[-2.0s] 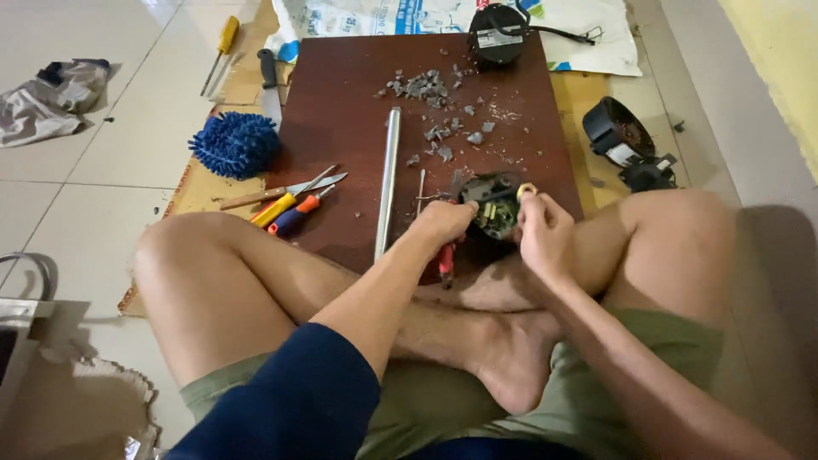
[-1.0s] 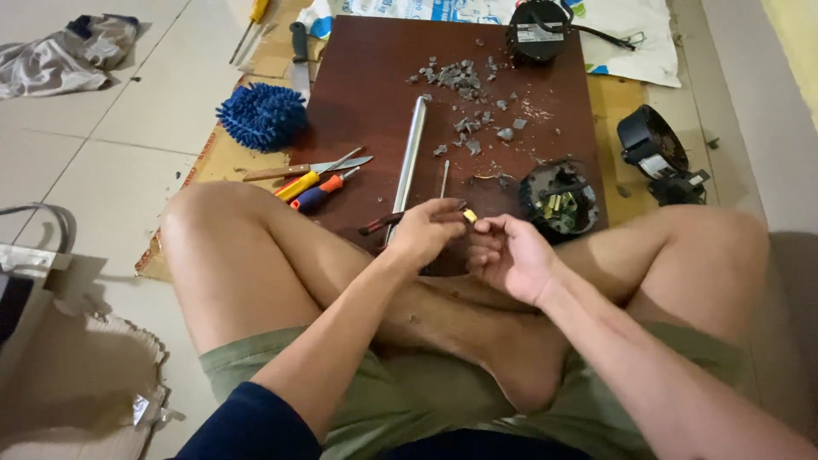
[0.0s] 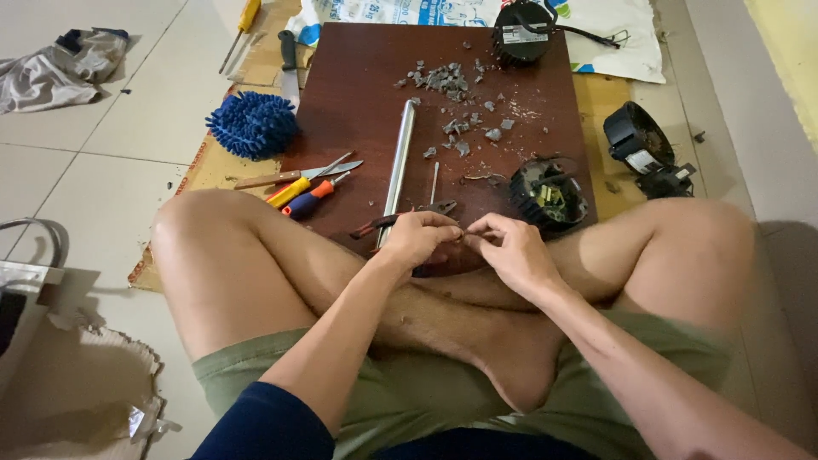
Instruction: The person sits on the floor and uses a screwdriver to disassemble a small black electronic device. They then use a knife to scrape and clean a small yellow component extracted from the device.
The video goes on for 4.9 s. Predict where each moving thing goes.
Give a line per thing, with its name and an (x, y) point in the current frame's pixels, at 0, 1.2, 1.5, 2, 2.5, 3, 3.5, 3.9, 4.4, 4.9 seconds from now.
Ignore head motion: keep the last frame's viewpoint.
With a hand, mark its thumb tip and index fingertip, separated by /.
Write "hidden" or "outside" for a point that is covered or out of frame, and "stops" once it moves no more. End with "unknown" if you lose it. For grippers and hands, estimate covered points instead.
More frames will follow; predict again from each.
small yellow ring coil with copper wire: (461, 235) (458, 248) (459, 231) (465, 232) (470, 226) (466, 229) (465, 228) (483, 220) (485, 219) (488, 211)
red and black pliers: (396, 220) (396, 220) (396, 220) (396, 220) (396, 220) (396, 220) (396, 220) (427, 216) (374, 165) (336, 170)
left hand: (461, 232)/(458, 226) (455, 243)/(460, 233) (456, 236)/(457, 222) (466, 238)/(461, 224) (470, 235)/(462, 218) (467, 234)/(467, 219) (462, 234)/(459, 221) (432, 236)/(421, 210) (392, 186)/(358, 176) (306, 172)/(298, 174)
right hand: (467, 238)/(466, 230) (478, 223)/(476, 222) (485, 226)/(491, 214) (466, 237)/(464, 224) (475, 239)/(469, 226) (474, 232)/(469, 228) (472, 232)/(466, 227) (476, 225)/(484, 220) (480, 228)/(485, 213) (489, 211)/(487, 204)

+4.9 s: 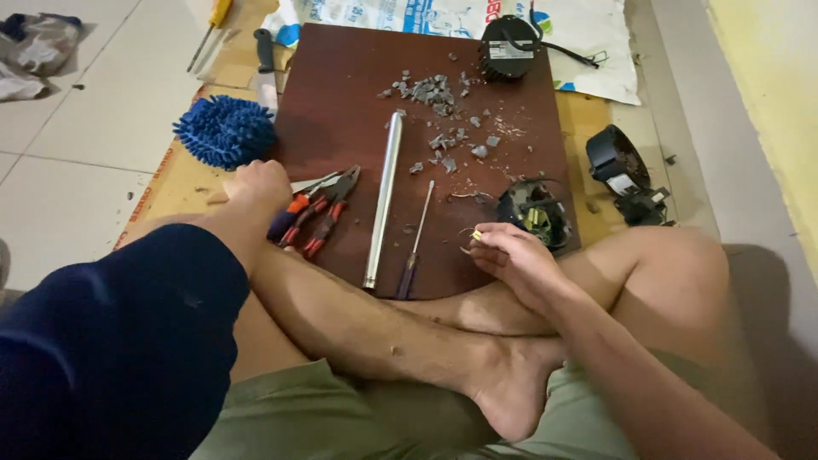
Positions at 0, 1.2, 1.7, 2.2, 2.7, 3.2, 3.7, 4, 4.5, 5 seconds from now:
small yellow ring coil with copper wire: (477, 235) (494, 217) (511, 217) (505, 220) (505, 220) hidden hidden hidden hidden hidden
opened round black device with circuit board: (534, 212) (554, 196) (573, 176) stops
thin screwdriver with dark blue handle: (417, 243) (375, 194) (329, 189) (315, 196) (309, 188) stops
silver metal tube: (385, 199) (390, 175) (368, 174) (350, 176) (350, 167) stops
knife with wooden handle: (291, 187) (392, 201) (342, 187) (302, 186) (283, 125) (282, 141) (280, 160) (279, 173) (298, 173) (292, 173)
blue chenille duster mitt: (225, 130) (225, 130) (225, 130) (225, 130) (225, 130) (223, 122) (492, 202) (424, 269) (397, 112) (413, 103)
left hand: (285, 187)/(276, 187) (386, 226)/(366, 213) (348, 222)/(324, 214) (353, 191)/(305, 205) (294, 158)/(280, 153) (266, 138)/(262, 147) (443, 221)/(461, 223) (306, 176)/(314, 179) (326, 180)/(332, 179) (322, 182)/(329, 180)
right hand: (479, 236)/(475, 228) (489, 221)/(492, 212) (510, 221)/(512, 208) (502, 226)/(506, 214) (506, 224)/(500, 222) (496, 243)/(486, 233) (451, 188)/(463, 171) (456, 291)/(421, 234) (414, 145)/(405, 87) (414, 122)/(417, 86)

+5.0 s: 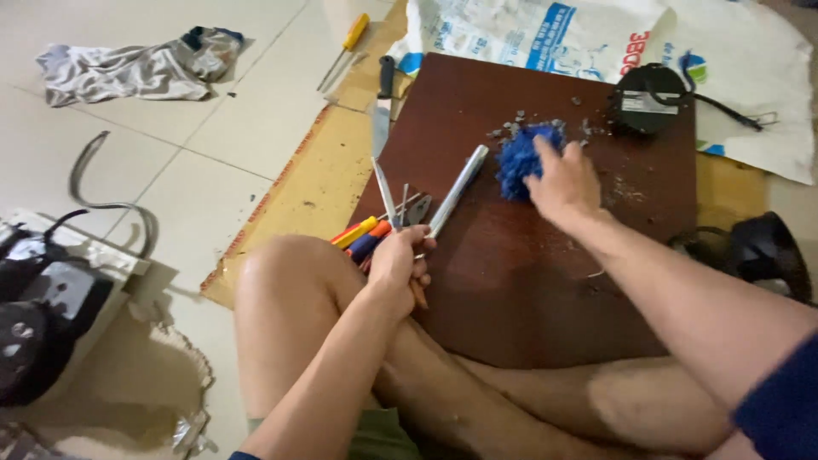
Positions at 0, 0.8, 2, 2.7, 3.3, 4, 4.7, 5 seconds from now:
small yellow ring coil with copper wire: hidden hidden hidden (566, 323) (555, 334) (556, 333) (557, 339) (554, 330)
knife with wooden handle: (397, 230) (412, 228) (462, 271) (493, 387) (498, 390) (501, 398) (485, 384) (498, 393)
blue chenille duster mitt: (528, 160) (634, 174) (634, 300) (622, 312) stops
left hand: (421, 233)/(427, 229) (435, 233)/(439, 230) (466, 249)/(481, 259) (521, 350)/(532, 354) (542, 366)/(545, 379) (538, 374)/(544, 387) (525, 336)/(531, 352) (539, 363)/(540, 382)
right hand: (525, 181)/(536, 143) (621, 184)/(683, 167) (673, 307)/(712, 282) (566, 331)/(567, 317) (560, 339)/(559, 322) (559, 341)/(563, 323) (554, 345)/(561, 329) (559, 338)/(566, 325)

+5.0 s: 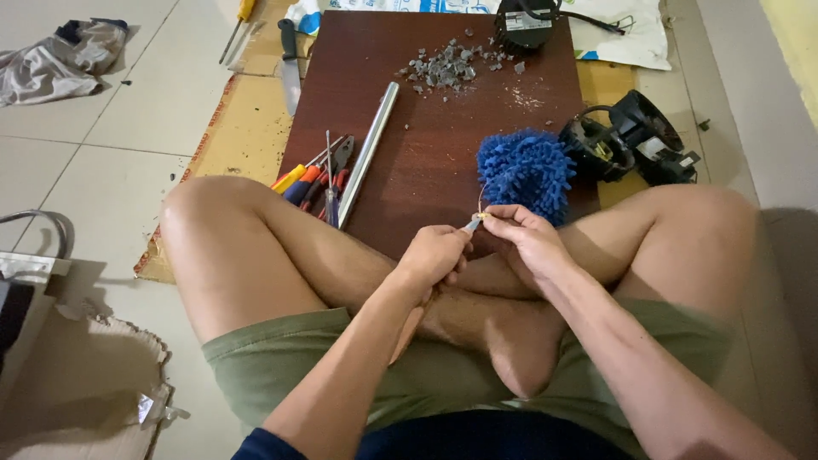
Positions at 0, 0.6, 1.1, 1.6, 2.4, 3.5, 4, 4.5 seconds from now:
knife with wooden handle: (440, 272) (441, 271) (441, 266) (423, 271) (439, 269) (456, 239) stops
left hand: (467, 235)/(472, 253) (463, 235)/(471, 247) (458, 236)/(467, 253) (430, 211)/(444, 223) (460, 232)/(468, 248) (464, 233)/(462, 242) (466, 233)/(466, 249) (463, 239)/(468, 251)
right hand: (484, 219)/(489, 210) (479, 225)/(482, 214) (475, 228)/(475, 215) (486, 223)/(483, 210) (477, 220)/(479, 211) (475, 229)/(477, 220) (482, 220)/(483, 212) (480, 222)/(482, 215)

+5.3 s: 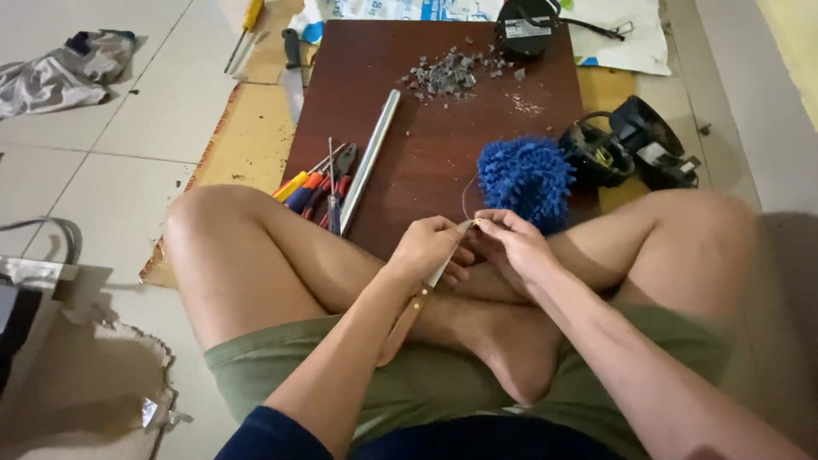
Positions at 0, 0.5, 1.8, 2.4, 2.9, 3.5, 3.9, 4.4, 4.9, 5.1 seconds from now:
small yellow ring coil with copper wire: (477, 221) (475, 224) (479, 225) (477, 227) (487, 223) (496, 222) (498, 221) (491, 228) stops
knife with wooden handle: (431, 285) (429, 279) (426, 280) (425, 279) (427, 260) (396, 229) (482, 214) hidden hidden hidden
left hand: (467, 226)/(466, 237) (464, 233)/(464, 246) (463, 233)/(467, 245) (462, 231)/(467, 246) (461, 194)/(466, 197) (478, 226)/(488, 213) (495, 224)/(500, 216) (483, 239)/(488, 220) (474, 235)/(483, 222) (461, 230)/(465, 217)
right hand: (475, 222)/(475, 215) (478, 226)/(478, 220) (485, 222)/(478, 218) (482, 222)/(477, 220) (494, 216)/(494, 220) (502, 214)/(500, 218) (506, 215)/(503, 219) (500, 217)/(500, 227) (495, 222)/(496, 229) (495, 224)/(491, 229)

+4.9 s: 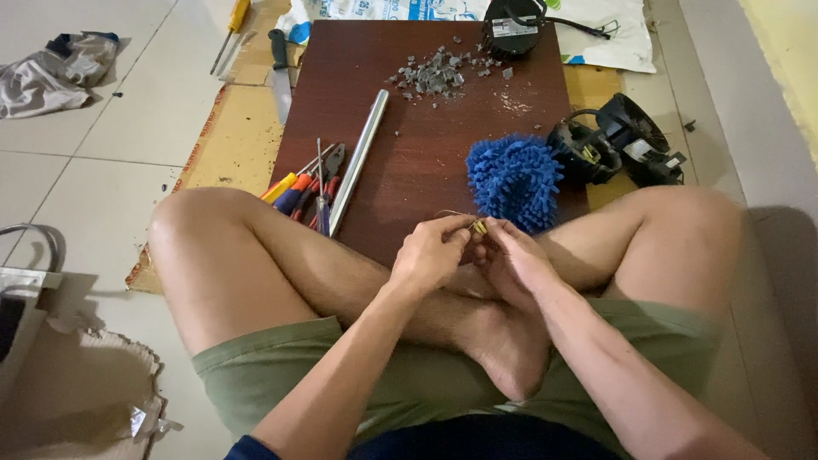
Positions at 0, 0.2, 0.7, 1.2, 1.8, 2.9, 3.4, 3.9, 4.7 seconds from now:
knife with wooden handle: hidden hidden hidden hidden (406, 309) (420, 295) stops
left hand: (466, 234)/(475, 220) (453, 228)/(457, 216) (467, 242)/(473, 221) (471, 241)/(475, 224) (450, 225)/(453, 214) (458, 241)/(457, 240) (456, 241)/(455, 253) (459, 241)/(462, 258) (460, 242)/(465, 257)
right hand: (487, 220)/(488, 227) (487, 222)/(483, 227) (488, 219)/(487, 228) (485, 219)/(485, 228) (488, 222)/(482, 223) (473, 234)/(471, 224) (473, 233)/(475, 220) (468, 232)/(474, 224) (471, 234)/(475, 228)

